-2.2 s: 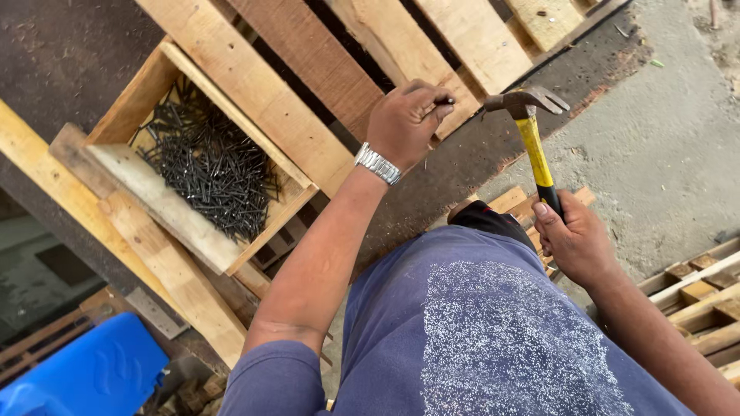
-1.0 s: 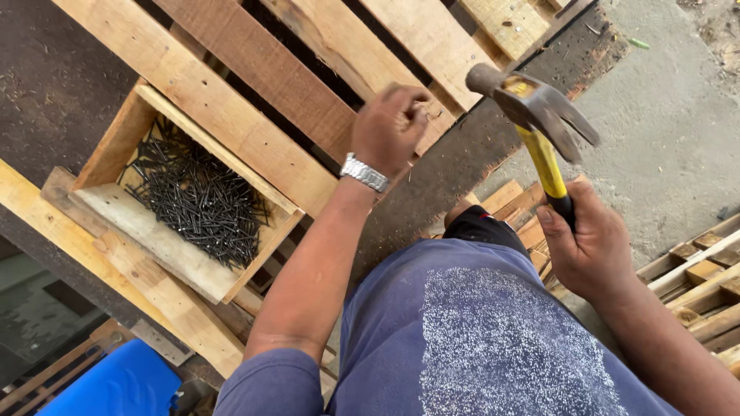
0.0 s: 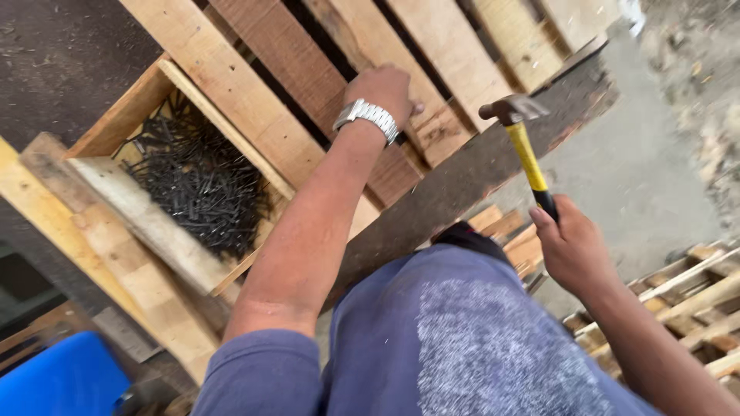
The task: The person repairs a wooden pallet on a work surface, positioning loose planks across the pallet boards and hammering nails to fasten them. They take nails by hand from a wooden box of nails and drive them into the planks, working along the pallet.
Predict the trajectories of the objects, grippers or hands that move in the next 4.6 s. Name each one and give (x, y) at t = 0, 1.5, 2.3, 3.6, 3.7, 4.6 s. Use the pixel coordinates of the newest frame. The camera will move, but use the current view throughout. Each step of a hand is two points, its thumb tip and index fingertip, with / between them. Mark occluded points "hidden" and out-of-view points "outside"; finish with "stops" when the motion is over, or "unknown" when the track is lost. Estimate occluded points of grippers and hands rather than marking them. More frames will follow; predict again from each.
claw hammer with yellow and black handle: (524, 150) (505, 183) (496, 198) (485, 195) (484, 192) (481, 200)
small handful of dark nails: hidden hidden (352, 204) (387, 168) (385, 161) (398, 168)
left hand: (419, 107)/(393, 96) (400, 135)/(397, 113) (347, 190)/(353, 180) (395, 173)/(389, 165) (397, 168)/(392, 158) (404, 169)/(403, 164)
right hand: (541, 214)/(548, 218) (517, 235)/(521, 230) (511, 246)/(515, 245) (503, 245)/(511, 244) (503, 244)/(513, 243) (498, 245)/(505, 229)

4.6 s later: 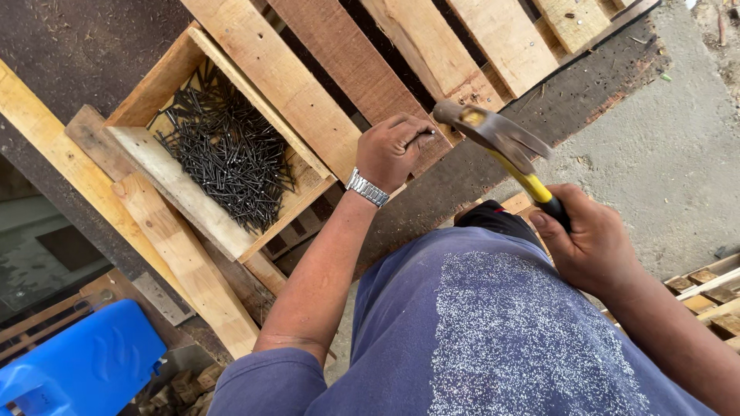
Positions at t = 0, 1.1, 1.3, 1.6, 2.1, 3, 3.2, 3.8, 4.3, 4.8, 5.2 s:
claw hammer with yellow and black handle: (515, 165) (504, 166) (547, 130) (499, 142) (566, 127) (512, 158) (513, 161) (498, 162) (484, 164) (490, 162) (480, 165)
small handful of dark nails: (425, 134) hidden hidden hidden hidden (365, 185) (389, 181) (398, 156) (398, 164) (388, 161) (410, 157)
left hand: (432, 135)/(431, 130) (398, 114)/(396, 63) (399, 112)/(399, 58) (392, 114)/(393, 60) (394, 109)/(394, 53) (366, 168)/(375, 166) (384, 178)/(390, 170) (414, 153)/(412, 149) (398, 170)/(394, 154) (400, 164)/(401, 158) (419, 159)/(416, 157)
right hand: (532, 212)/(540, 196) (532, 215)/(541, 212) (566, 209)/(573, 203) (531, 195)/(548, 198) (554, 202)/(557, 204) (525, 218)/(535, 229) (526, 214)/(536, 225) (514, 215)/(525, 217) (512, 212)/(522, 205) stops

